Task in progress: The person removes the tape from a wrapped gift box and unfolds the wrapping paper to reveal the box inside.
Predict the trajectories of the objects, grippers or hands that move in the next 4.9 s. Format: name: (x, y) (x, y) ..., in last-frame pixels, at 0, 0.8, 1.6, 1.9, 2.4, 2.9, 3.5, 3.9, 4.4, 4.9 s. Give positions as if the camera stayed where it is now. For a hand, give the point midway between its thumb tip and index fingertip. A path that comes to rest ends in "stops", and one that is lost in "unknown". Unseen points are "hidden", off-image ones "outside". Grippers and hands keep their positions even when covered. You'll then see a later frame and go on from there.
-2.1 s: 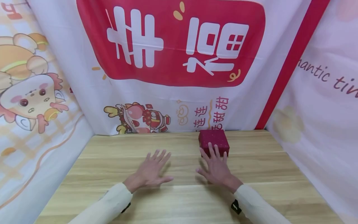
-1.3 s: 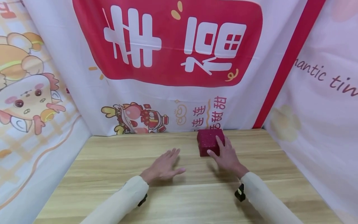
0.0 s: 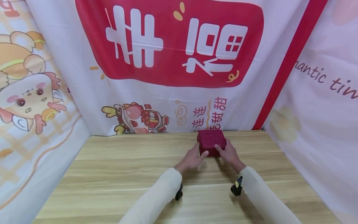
gift box wrapped in dark red speckled paper: (212, 142) (211, 143) (207, 146) (203, 147) (196, 150) (190, 152) (184, 154) (180, 155) (180, 154) (180, 151)
left hand: (202, 146) (199, 146) (195, 152) (192, 153) (183, 153) (177, 155) (170, 158) (166, 159) (165, 156) (165, 155)
right hand: (218, 140) (218, 143) (213, 146) (209, 147) (204, 149) (198, 151) (192, 154) (189, 154) stops

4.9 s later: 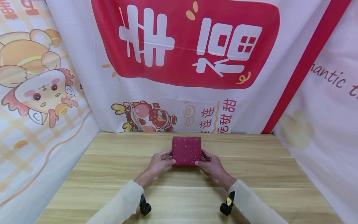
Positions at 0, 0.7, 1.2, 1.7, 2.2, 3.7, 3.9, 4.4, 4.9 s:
gift box wrapped in dark red speckled paper: (187, 151) (186, 153) (186, 155) (187, 156) (186, 155) (186, 158) (187, 158) (187, 160) (186, 163)
left hand: (171, 155) (169, 146) (170, 146) (172, 148) (172, 152) (170, 156) (170, 157) (170, 153) (170, 157)
right hand: (195, 155) (194, 157) (195, 153) (196, 150) (196, 153) (196, 159) (196, 160) stops

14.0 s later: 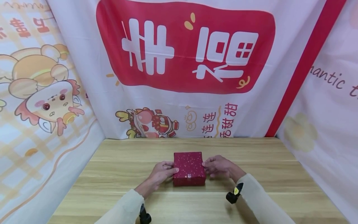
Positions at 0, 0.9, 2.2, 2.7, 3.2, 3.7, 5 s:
right hand: (200, 164) (201, 165) (202, 165) (207, 164) (209, 157) (200, 160) (195, 163)

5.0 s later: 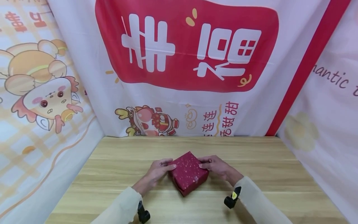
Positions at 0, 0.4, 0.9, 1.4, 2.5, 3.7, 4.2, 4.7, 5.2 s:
left hand: (172, 162) (174, 165) (178, 169) stops
right hand: (195, 162) (195, 163) (197, 159) (201, 157) (202, 160) (206, 160) (204, 167) (205, 168) (205, 169)

